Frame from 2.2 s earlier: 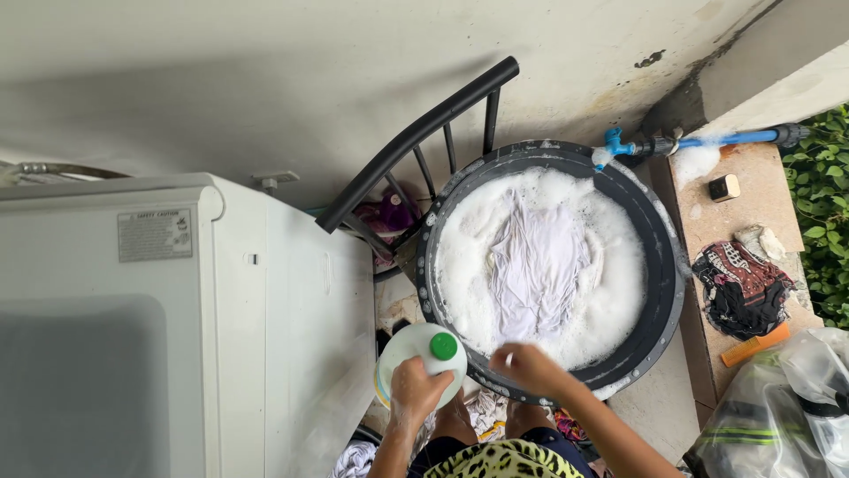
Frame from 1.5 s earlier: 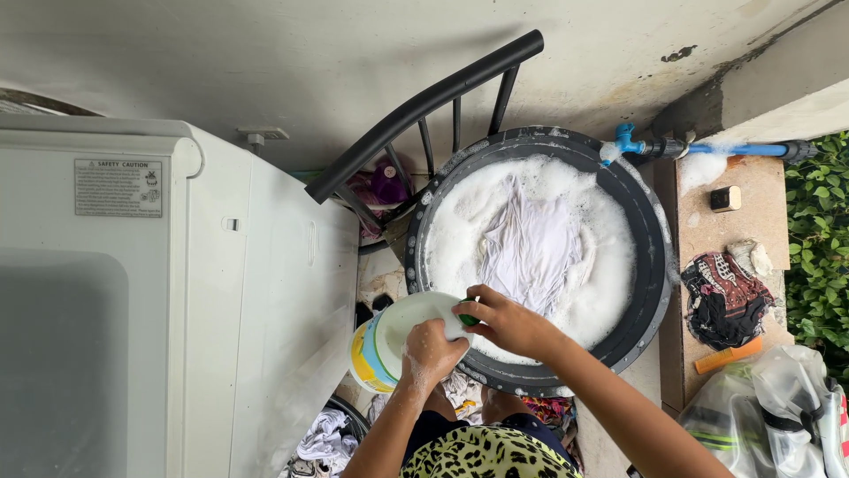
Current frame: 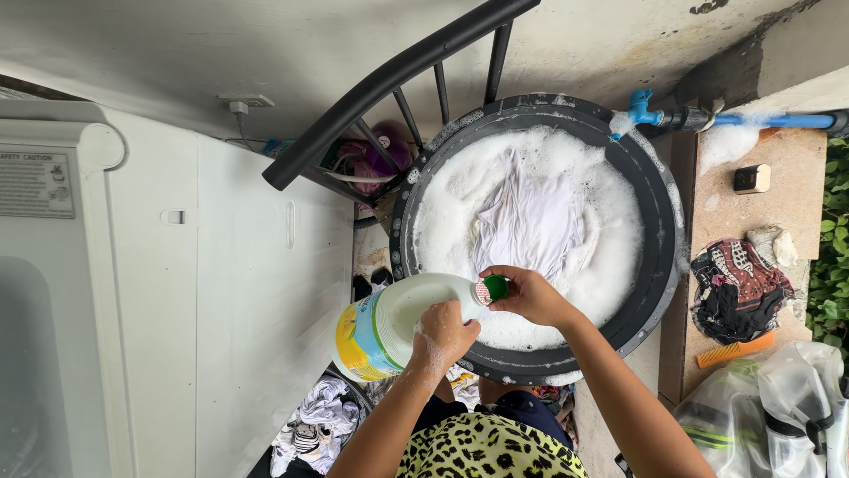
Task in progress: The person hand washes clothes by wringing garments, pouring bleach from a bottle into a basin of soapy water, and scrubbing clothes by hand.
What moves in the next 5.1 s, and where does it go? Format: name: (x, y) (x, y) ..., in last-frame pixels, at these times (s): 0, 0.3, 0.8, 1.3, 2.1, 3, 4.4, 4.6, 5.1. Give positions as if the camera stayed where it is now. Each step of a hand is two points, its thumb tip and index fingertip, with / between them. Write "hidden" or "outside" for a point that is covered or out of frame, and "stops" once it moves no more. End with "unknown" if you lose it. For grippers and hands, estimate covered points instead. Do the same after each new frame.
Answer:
white bleach jug with yellow and blue label: (402, 327) (411, 323) (419, 318) (418, 316) (403, 315) (407, 314) (401, 312) (400, 309) (392, 313)
green bottle cap: (495, 287) (505, 283) (513, 276) (510, 278) (518, 206) (563, 180) (500, 250) (475, 310) (446, 309)
left hand: (473, 322)/(458, 319) (489, 316)/(471, 317) (499, 309)/(483, 311) (495, 311)/(480, 313) (466, 322)/(452, 330) (467, 324)/(454, 329) (462, 326)/(450, 333) (472, 324)/(457, 327) (458, 317)/(443, 333)
right hand: (491, 309)/(480, 277) (501, 302)/(491, 272) (509, 296)/(498, 269) (507, 299)/(495, 271) (508, 221)/(511, 202) (555, 197)/(554, 174) (490, 268)/(489, 247) (477, 321)/(463, 291) (454, 323)/(437, 300)

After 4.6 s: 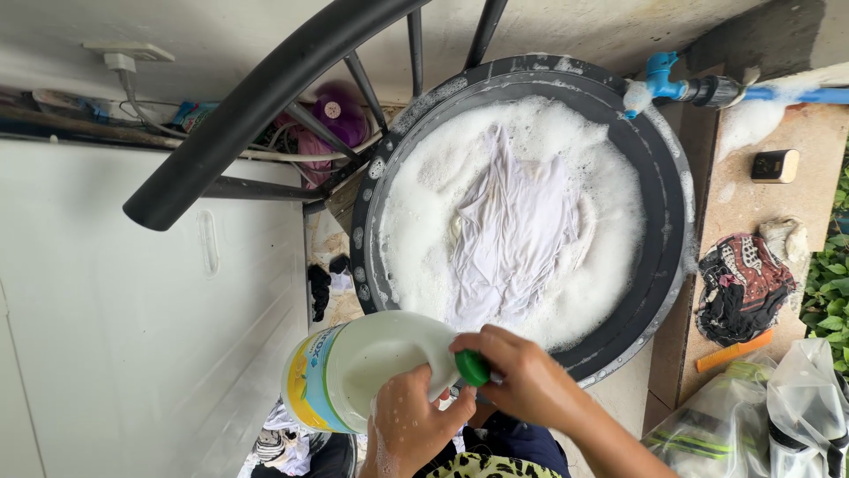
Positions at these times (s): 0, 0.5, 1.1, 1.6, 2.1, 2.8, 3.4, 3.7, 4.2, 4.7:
white bleach jug with yellow and blue label: (370, 372) (359, 376) (335, 371) (329, 298) (349, 249) hidden hidden hidden hidden hidden
green bottle cap: (472, 368) (435, 380) (391, 392) (339, 302) (355, 258) hidden hidden hidden hidden hidden
left hand: (469, 390)/(447, 387) (449, 380)/(428, 393) (389, 392)/(380, 411) (330, 290)/(343, 310) (341, 241)/(351, 252) (361, 262)/(342, 249) (382, 262)/(355, 244) (475, 226)/(480, 203) (487, 211)/(476, 213) (485, 193)/(503, 193)
right hand: (475, 382)/(455, 343) (447, 398)/(422, 369) (397, 394)/(382, 370) (356, 306)/(374, 261) (362, 313)/(375, 258) (417, 288)/(412, 290) (514, 208)/(493, 203) (535, 182)/(515, 168) (494, 174)/(495, 171) (487, 195)/(484, 199)

